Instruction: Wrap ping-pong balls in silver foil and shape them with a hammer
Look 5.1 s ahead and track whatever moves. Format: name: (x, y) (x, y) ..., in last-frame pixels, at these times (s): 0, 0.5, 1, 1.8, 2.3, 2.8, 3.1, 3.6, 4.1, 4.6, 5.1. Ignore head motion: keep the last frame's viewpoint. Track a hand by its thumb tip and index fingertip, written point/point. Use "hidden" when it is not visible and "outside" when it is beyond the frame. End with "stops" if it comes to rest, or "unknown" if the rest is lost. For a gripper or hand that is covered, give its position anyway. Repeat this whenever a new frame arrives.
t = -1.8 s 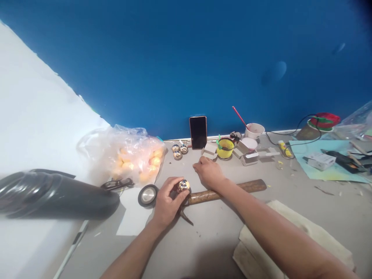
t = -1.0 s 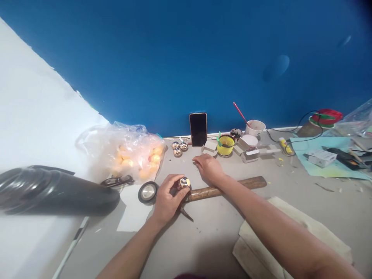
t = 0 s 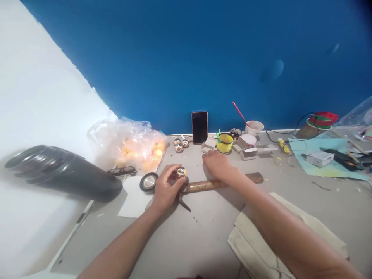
ping-pong ball partly wrapped in silver foil: (181, 173) (177, 170) (175, 169) (175, 171) (178, 171) stops
left hand: (183, 176)/(181, 167) (180, 174)/(176, 165) (178, 173)/(174, 162) (180, 173)/(177, 164) (179, 171)/(179, 163) (177, 169)/(178, 161) (175, 168)/(177, 161) (176, 169)/(177, 160) stops
right hand: (211, 161)/(207, 161) (217, 157)/(213, 158) (191, 165)/(198, 167) (189, 172)/(193, 171) stops

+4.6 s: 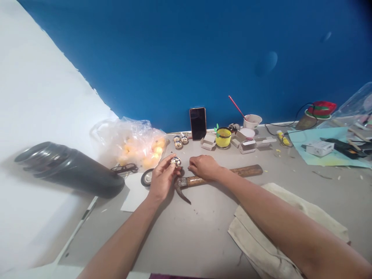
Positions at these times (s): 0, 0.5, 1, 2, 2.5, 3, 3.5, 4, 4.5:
ping-pong ball partly wrapped in silver foil: (176, 162) (178, 163) (176, 164) (169, 172) (171, 169) (174, 165) (177, 157) (184, 161) (186, 159)
left hand: (177, 164)/(175, 156) (177, 164)/(177, 157) (173, 162)/(176, 157) (179, 170)/(176, 172) (181, 167)/(176, 171) (186, 162)/(180, 167) (184, 160)/(180, 152) (188, 165)/(184, 156) (186, 163)/(184, 156)
right hand: (189, 167)/(192, 167) (189, 167)/(192, 167) (189, 167)/(193, 167) (190, 167)/(193, 168) (189, 167)/(191, 167) (180, 153)/(185, 154) (190, 157)/(191, 161) (183, 153)/(186, 164) (186, 151)/(185, 161)

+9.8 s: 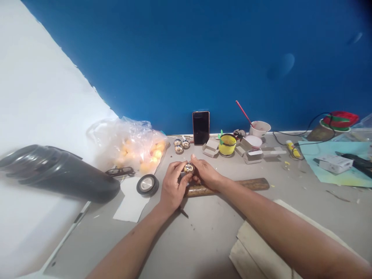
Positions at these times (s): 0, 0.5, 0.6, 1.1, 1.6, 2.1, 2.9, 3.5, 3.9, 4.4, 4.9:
ping-pong ball partly wrapped in silver foil: (189, 168) (188, 167) (189, 168) (190, 169) (190, 168) (181, 164) (171, 158) (169, 156) (175, 153) (174, 143) (175, 146)
left hand: (188, 173)/(189, 164) (186, 172)/(186, 163) (186, 173)/(189, 167) (187, 172)/(189, 166) (187, 172)/(190, 166) (181, 165)/(181, 162) (171, 161)/(170, 154) (172, 162)/(170, 151) (177, 159)/(175, 146) (173, 151)/(174, 135) (177, 151)/(176, 139)
right hand: (189, 155)/(188, 175) (187, 157)/(186, 171) (187, 157)/(187, 171) (187, 157)/(190, 172) (188, 157)/(191, 174) (191, 152)/(182, 169) (182, 174)/(184, 179) (184, 177)/(185, 181) stops

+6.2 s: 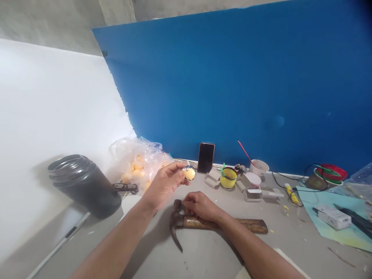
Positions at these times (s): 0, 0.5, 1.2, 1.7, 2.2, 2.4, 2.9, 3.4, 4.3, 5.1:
ping-pong ball partly wrapped in silver foil: (189, 174) (190, 177) (188, 186) (188, 181) (190, 182) (192, 181) (192, 185) (192, 189) stops
left hand: (188, 172)/(189, 168) (192, 180)/(190, 172) (187, 185)/(189, 178) (190, 183)/(191, 176) (193, 184)/(192, 178) (192, 178)/(193, 180) (188, 183)/(193, 181) (191, 189)/(195, 185) stops
right hand: (184, 205)/(185, 209) (185, 205)/(185, 209) (184, 215)/(188, 217) (186, 214)/(189, 217) (193, 187)/(196, 197) (204, 174)/(201, 176) (196, 184)/(191, 187) (196, 188)/(193, 191) (199, 186)/(192, 190) (196, 186)/(192, 190)

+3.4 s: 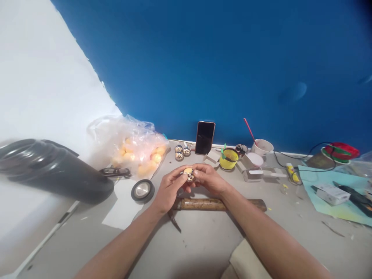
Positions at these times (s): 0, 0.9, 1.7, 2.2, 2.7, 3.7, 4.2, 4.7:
right hand: (193, 174)/(190, 176) (197, 172)/(189, 175) (193, 171)/(189, 175) (196, 169)/(189, 177) (191, 176)/(188, 177) (185, 180)/(185, 171) (187, 178)/(185, 170) (189, 173)/(188, 169)

